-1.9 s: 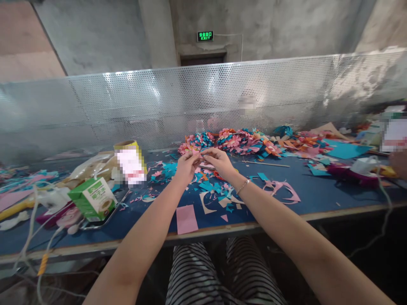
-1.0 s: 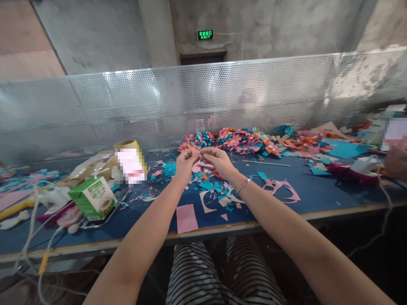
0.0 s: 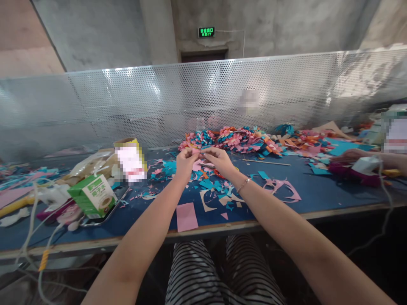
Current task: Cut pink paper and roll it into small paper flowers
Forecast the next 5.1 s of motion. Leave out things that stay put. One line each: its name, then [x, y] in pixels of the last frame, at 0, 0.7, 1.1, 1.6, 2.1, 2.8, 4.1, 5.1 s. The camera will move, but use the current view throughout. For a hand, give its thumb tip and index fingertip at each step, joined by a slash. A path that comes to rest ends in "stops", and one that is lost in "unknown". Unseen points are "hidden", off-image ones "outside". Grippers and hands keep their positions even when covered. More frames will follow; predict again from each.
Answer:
right hand: [204, 155]/[201, 153] [205, 151]/[202, 153] [204, 151]/[201, 153] [204, 153]/[202, 156] [209, 152]/[206, 155] [207, 156]/[203, 154] [203, 159]/[204, 158] [199, 163]/[199, 160]

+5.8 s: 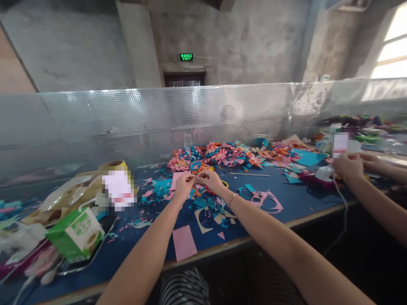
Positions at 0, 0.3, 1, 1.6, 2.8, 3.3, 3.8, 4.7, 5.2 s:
left hand: [196, 177]/[196, 177] [194, 174]/[195, 177] [196, 175]/[194, 172] [197, 175]/[196, 171] [198, 174]/[198, 170] [193, 173]/[192, 170] [166, 187]/[167, 186] [172, 183]/[172, 184] [181, 188]/[180, 192]
right hand: [196, 177]/[197, 177] [199, 176]/[199, 177] [199, 178]/[195, 177] [199, 175]/[198, 176] [198, 174]/[199, 169] [198, 174]/[198, 172] unknown

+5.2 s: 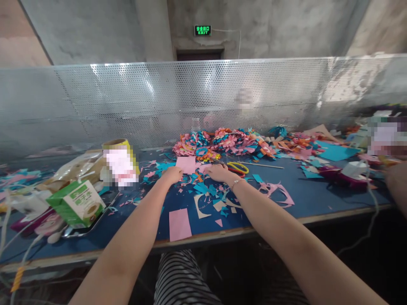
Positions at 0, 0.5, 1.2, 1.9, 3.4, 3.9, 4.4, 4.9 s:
small pink paper square: [205, 169] [207, 166] [207, 171] [201, 156] [201, 157] [200, 158] [201, 162] [202, 166]
left hand: [183, 172]/[182, 176] [184, 172]/[183, 175] [198, 178]/[199, 175] [191, 160]/[192, 159] [201, 165]/[196, 163] [199, 162]/[197, 162] [200, 162]/[199, 164] [202, 163]/[200, 165]
right hand: [208, 173]/[206, 175] [212, 162]/[209, 164] [214, 169]/[211, 166] [211, 157]/[209, 153] [209, 153]/[207, 153] [207, 151]/[206, 154] [204, 155]/[200, 153] [203, 156]/[198, 156]

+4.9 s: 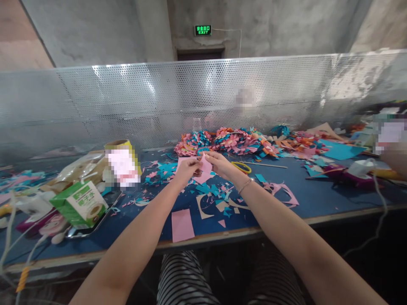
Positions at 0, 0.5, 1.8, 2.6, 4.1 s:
right hand: [205, 156]/[201, 155] [205, 154]/[202, 156] [203, 157]/[202, 155] [204, 161]/[202, 160] [213, 154]/[212, 154]

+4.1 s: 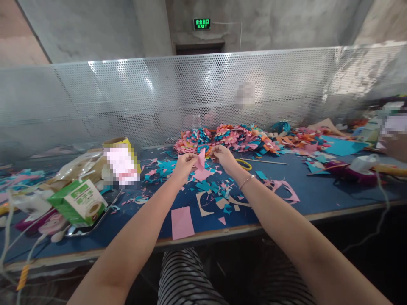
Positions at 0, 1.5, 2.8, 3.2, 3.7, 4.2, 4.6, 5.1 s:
right hand: [212, 151]/[212, 151] [209, 156]/[207, 159] [202, 158]/[202, 157] [203, 157]/[203, 156] [203, 154]/[203, 154] [203, 153]/[204, 152] [205, 151]/[206, 153] [208, 150]/[208, 154]

